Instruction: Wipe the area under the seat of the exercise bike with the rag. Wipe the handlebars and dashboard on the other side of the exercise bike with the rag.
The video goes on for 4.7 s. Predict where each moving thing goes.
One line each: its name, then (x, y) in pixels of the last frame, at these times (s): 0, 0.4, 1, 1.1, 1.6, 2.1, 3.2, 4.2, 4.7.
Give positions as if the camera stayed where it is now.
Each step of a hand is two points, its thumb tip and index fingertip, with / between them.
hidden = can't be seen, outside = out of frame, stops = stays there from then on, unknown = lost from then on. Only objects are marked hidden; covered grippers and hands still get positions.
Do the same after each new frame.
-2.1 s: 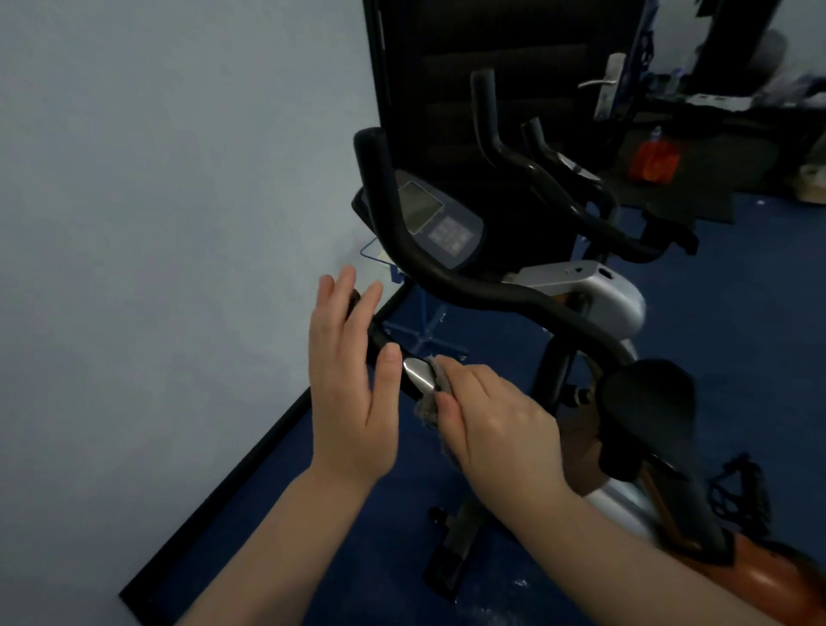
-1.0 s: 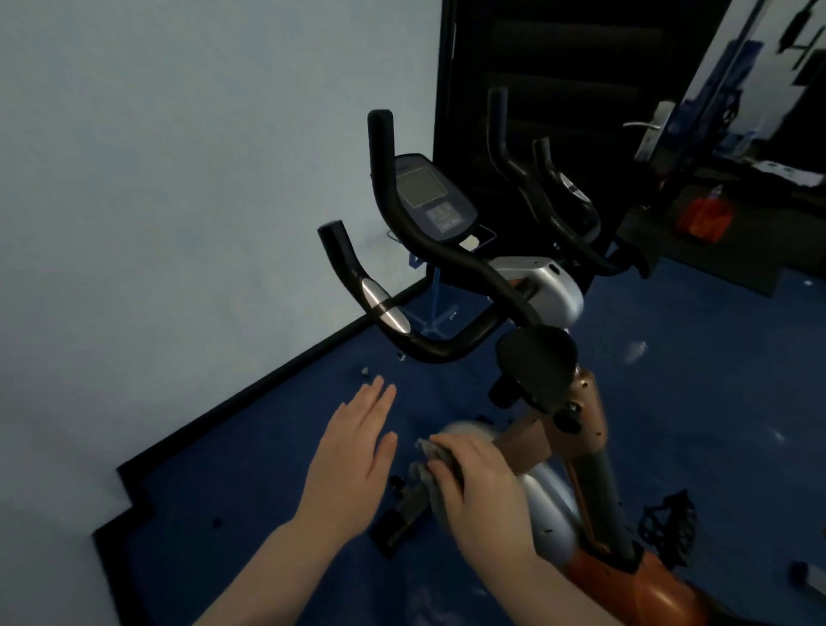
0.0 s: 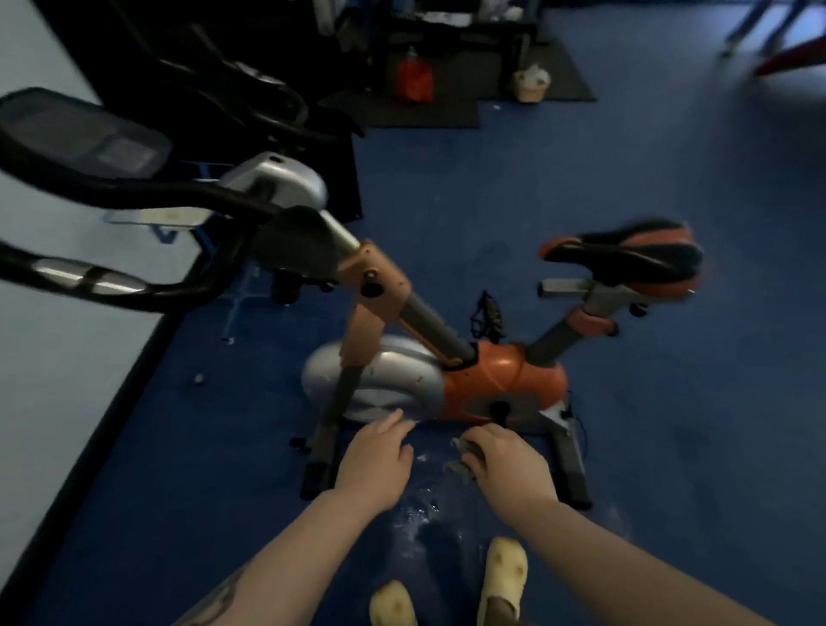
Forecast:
gray rag: (462, 458) (662, 502) outside outside outside outside (610, 138) (472, 145) (400, 150)
left hand: (410, 438)/(414, 410) (605, 454)/(608, 431) outside/(820, 436) outside/(821, 416) outside outside/(822, 259) (593, 153)/(577, 158) (463, 152)/(448, 162) (404, 154)/(391, 161)
right hand: (465, 445)/(461, 441) (672, 487)/(665, 483) outside outside outside outside (607, 129)/(601, 135) (458, 138)/(458, 145) (389, 141)/(386, 148)

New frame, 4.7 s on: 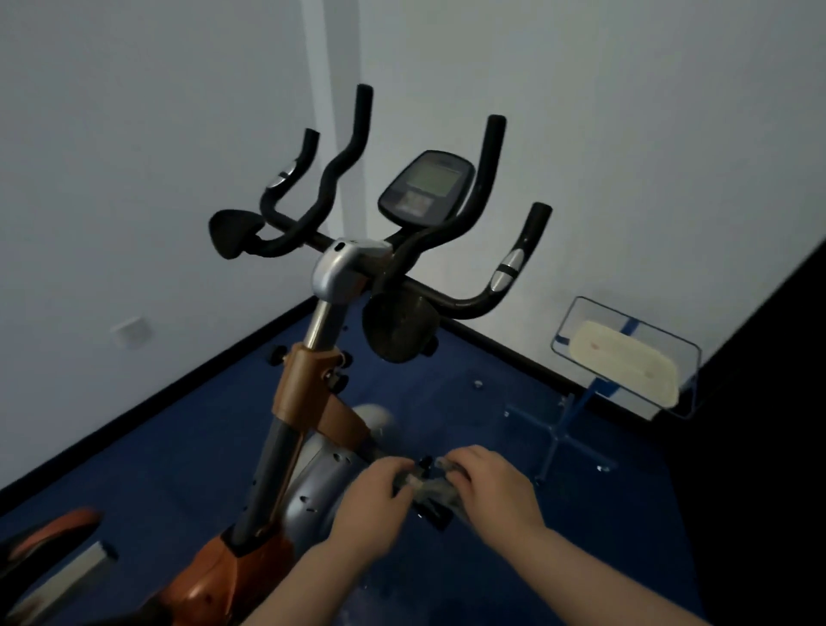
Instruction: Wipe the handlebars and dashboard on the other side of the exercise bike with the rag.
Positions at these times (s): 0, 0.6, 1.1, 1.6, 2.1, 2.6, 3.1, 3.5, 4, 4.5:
gray rag: (435, 487) (428, 299) (392, 314) (400, 325) (419, 321) (384, 302) (369, 324) (375, 346) (401, 345) (426, 298)
left hand: (412, 479)/(415, 457) (351, 312)/(359, 288) (371, 310)/(376, 295) (367, 313)/(373, 294) (367, 314)/(370, 307) (352, 337)/(362, 319) (337, 343)/(348, 325) (338, 343)/(361, 327) (345, 322)/(367, 308) (369, 293)/(387, 284)
right hand: (449, 466)/(442, 460) (444, 255)/(441, 248) (387, 280)/(389, 298) (416, 288)/(425, 307) (417, 281)/(430, 280) (383, 316)/(382, 286) (376, 343)/(370, 325) (381, 362)/(379, 352) (406, 356)/(407, 345) (424, 303)/(427, 306)

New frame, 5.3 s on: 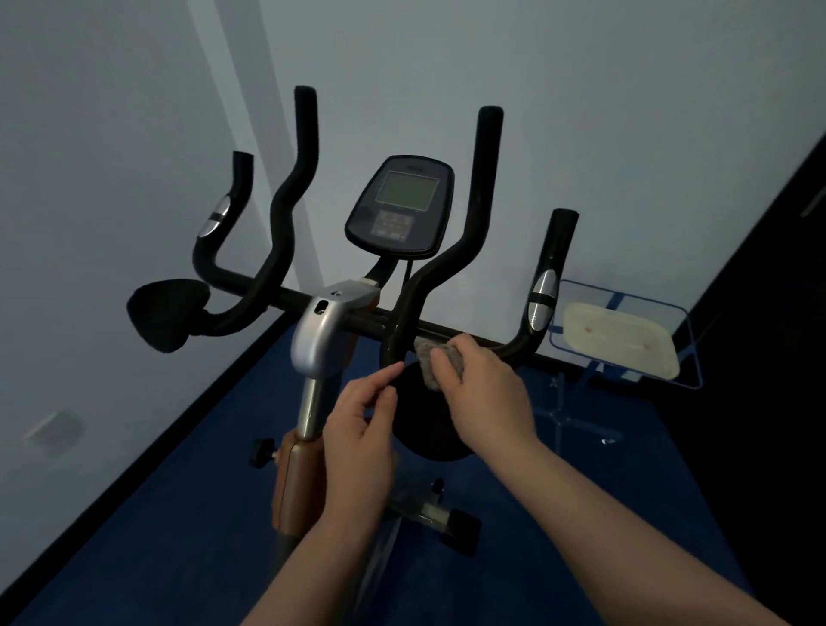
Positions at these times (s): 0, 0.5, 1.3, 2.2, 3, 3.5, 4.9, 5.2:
gray rag: (435, 360) (473, 393) (432, 336) (460, 349) (528, 324) (545, 265) (542, 247) (547, 242)
left hand: (390, 389)/(403, 362) (390, 388)/(400, 362) (410, 355)/(412, 334) (409, 357)/(421, 334) (488, 303)/(494, 295) (498, 305)/(502, 303) (491, 305)/(499, 304) (489, 308)/(497, 306)
right hand: (437, 345)/(444, 360) (471, 392)/(480, 375) (430, 330)/(431, 325) (452, 362)/(461, 344) (523, 311)/(517, 300) (539, 255)/(551, 242) (566, 236)/(553, 238) (571, 227)/(588, 218)

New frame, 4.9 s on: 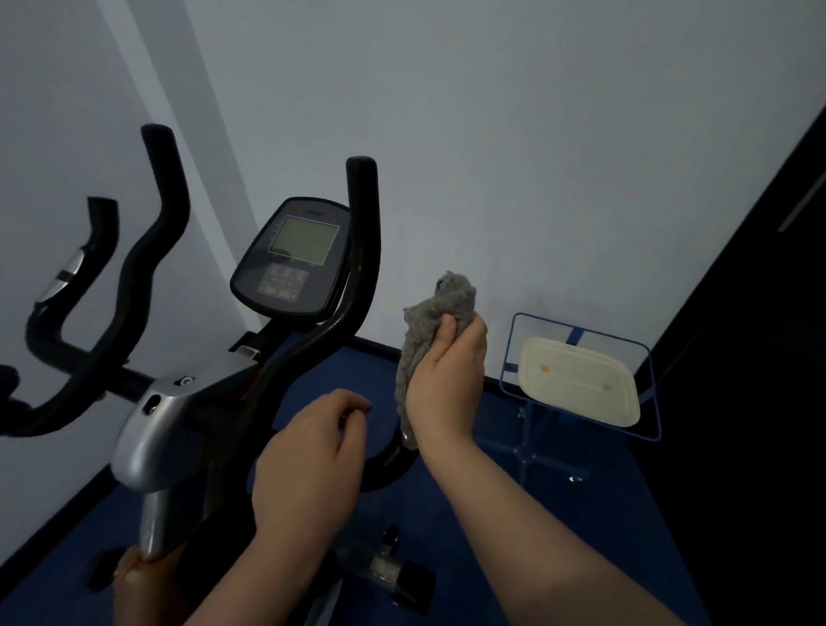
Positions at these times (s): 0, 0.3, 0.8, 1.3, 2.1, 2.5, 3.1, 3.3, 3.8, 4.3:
gray rag: (431, 325) (433, 322) (430, 292) (445, 319) (422, 427) (387, 451) (324, 457) (306, 445) (283, 443) (267, 362)
left hand: (356, 407)/(371, 402) (352, 412)/(367, 405) (348, 413)/(360, 407) (350, 410)/(363, 406) (281, 468)/(300, 452) (255, 500)/(274, 478) (238, 490)/(251, 469) (237, 489)/(251, 469) (235, 493)/(232, 473) (227, 497)/(190, 481)
right hand: (454, 316)/(448, 312) (456, 309)/(486, 291) (442, 256)/(439, 269) (460, 315)/(472, 290) (345, 450)/(360, 456) (371, 472)/(396, 420) (298, 472)/(352, 460) (272, 458)/(315, 440) (271, 440)/(285, 440) (224, 331)/(256, 293)

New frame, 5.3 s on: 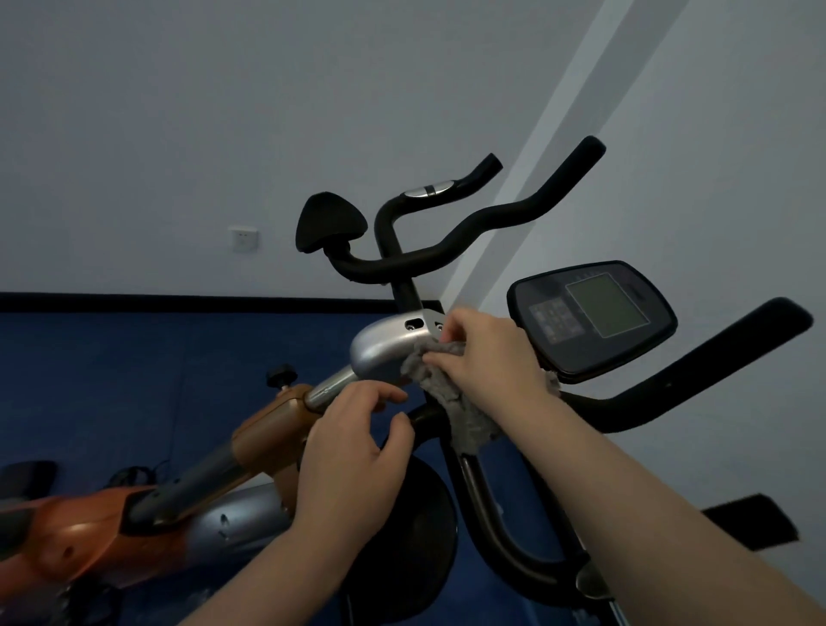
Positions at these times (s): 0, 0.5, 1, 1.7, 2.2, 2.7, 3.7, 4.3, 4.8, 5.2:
gray rag: (454, 394) (453, 401) (455, 408) (427, 405) (403, 419) (462, 390) (436, 403) (514, 386) (605, 402) (683, 382)
left hand: (405, 415)/(411, 400) (402, 414)/(408, 397) (403, 416)/(410, 400) (362, 434)/(373, 425) (371, 433)/(390, 436) (417, 429)/(433, 397) (396, 402)/(421, 384) (506, 405)/(537, 383) (593, 419)/(622, 388) (648, 421)/(674, 383)
right hand: (418, 353)/(441, 344) (424, 373)/(438, 368) (424, 384)/(442, 379) (407, 442)/(381, 407) (409, 443)/(374, 431) (475, 412)/(452, 392) (429, 436)/(414, 400) (532, 415)/(503, 379) (623, 438)/(601, 403) (729, 389)/(678, 387)

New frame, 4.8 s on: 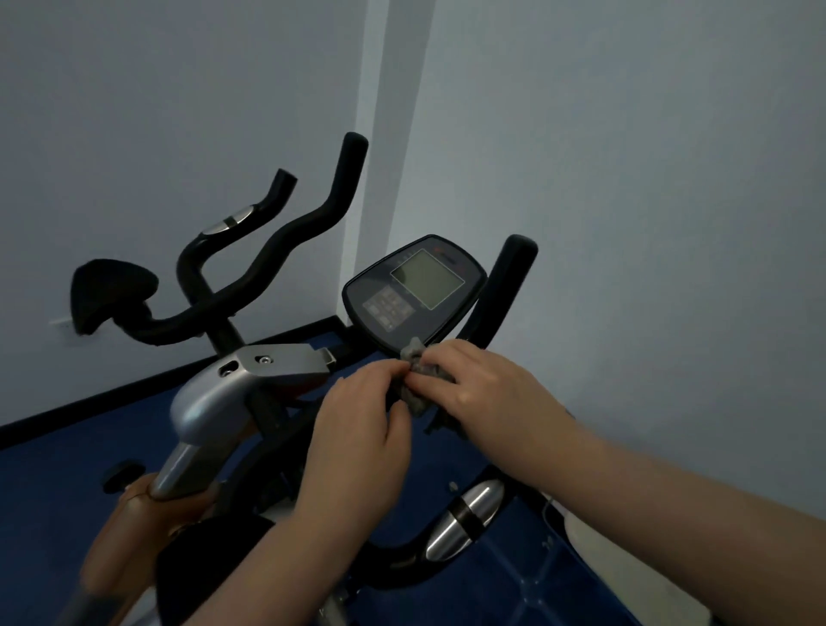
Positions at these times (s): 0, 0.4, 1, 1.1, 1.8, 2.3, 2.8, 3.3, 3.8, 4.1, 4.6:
gray rag: (421, 374) (468, 332) (511, 280) (511, 274) (524, 250) (501, 290) (473, 343) (477, 262) (470, 315) (442, 347) (381, 382)
left hand: (403, 397)/(419, 358) (448, 379)/(460, 337) (448, 370)/(457, 338) (447, 370)/(458, 338) (419, 388)/(449, 351) (409, 391)/(441, 357) (405, 389)/(435, 358) (404, 387)/(431, 354) (353, 408)/(377, 361) (304, 431)/(325, 373) (263, 417)/(290, 404)
right hand: (446, 399)/(415, 377) (494, 327)/(473, 336) (555, 271)/(513, 256) (557, 264)/(520, 243) (525, 244)/(543, 226) (486, 302)/(528, 281) (484, 336)/(494, 313) (502, 284)/(486, 272) (437, 351)/(427, 354) (406, 377)/(401, 358) (333, 407)/(332, 382)

